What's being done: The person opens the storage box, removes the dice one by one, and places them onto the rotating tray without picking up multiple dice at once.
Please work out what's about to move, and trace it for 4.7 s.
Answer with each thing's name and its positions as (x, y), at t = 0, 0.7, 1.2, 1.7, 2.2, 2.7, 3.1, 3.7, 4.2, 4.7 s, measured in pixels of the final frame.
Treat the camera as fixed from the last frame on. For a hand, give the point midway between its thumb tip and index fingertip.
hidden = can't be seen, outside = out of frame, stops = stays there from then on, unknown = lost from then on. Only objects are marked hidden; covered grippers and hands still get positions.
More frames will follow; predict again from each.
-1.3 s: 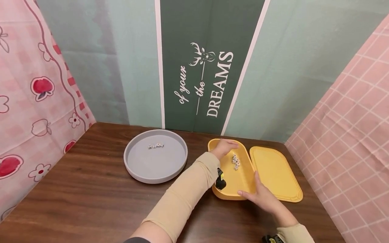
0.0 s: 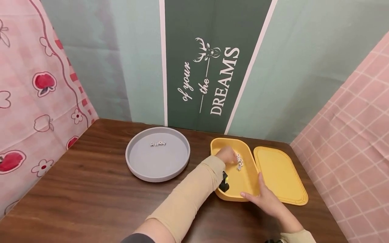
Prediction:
small white die: hidden (240, 152) (233, 149) (227, 146) (224, 144) (214, 142) (201, 137) (182, 136) (171, 138) (170, 142)
left hand: (240, 164) (242, 154) (236, 152) (231, 148) (227, 147) (218, 145) (204, 139) (186, 138) (174, 140) (173, 143)

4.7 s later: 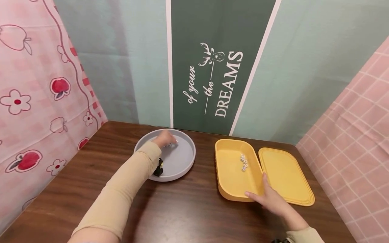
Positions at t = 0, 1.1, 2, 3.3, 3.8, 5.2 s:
left hand: (179, 144) (194, 139) (241, 149) (255, 157) (258, 158) (250, 171)

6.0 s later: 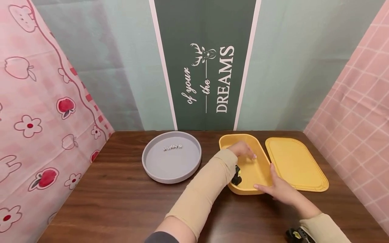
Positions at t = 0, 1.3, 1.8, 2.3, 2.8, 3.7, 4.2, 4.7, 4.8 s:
small white die: (255, 157) (245, 144) (238, 142) (231, 141) (217, 138) (192, 140) (186, 144) (183, 147) (183, 147)
left hand: (260, 159) (250, 146) (243, 144) (236, 142) (222, 139) (196, 141) (190, 145) (187, 148) (186, 149)

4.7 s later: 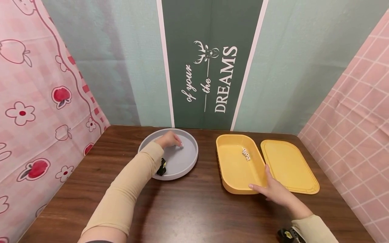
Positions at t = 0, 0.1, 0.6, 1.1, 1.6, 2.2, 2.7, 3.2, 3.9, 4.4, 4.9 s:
left hand: (184, 146) (184, 147) (184, 147) (187, 143) (210, 136) (238, 138) (248, 141) (250, 144) (249, 151) (246, 156) (247, 157)

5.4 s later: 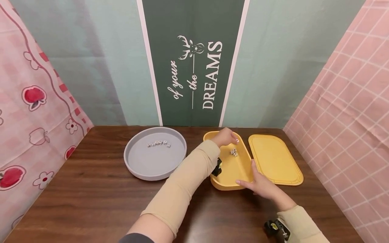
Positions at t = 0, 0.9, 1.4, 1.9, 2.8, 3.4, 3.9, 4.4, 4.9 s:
small white die: (236, 141) (219, 140) (206, 140) (190, 139) (176, 143) (173, 146) stops
left hand: (241, 144) (224, 143) (211, 143) (195, 142) (180, 147) (176, 149) (176, 150) (174, 148) (184, 138)

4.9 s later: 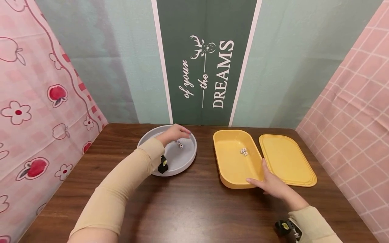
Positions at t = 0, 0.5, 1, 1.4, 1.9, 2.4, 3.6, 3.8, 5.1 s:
small white die: hidden hidden hidden hidden hidden (242, 151) (243, 151) (244, 148) (231, 142)
left hand: (194, 136) (223, 132) (243, 133) (249, 132) (251, 136) (248, 149) (246, 152) (246, 149) (235, 144)

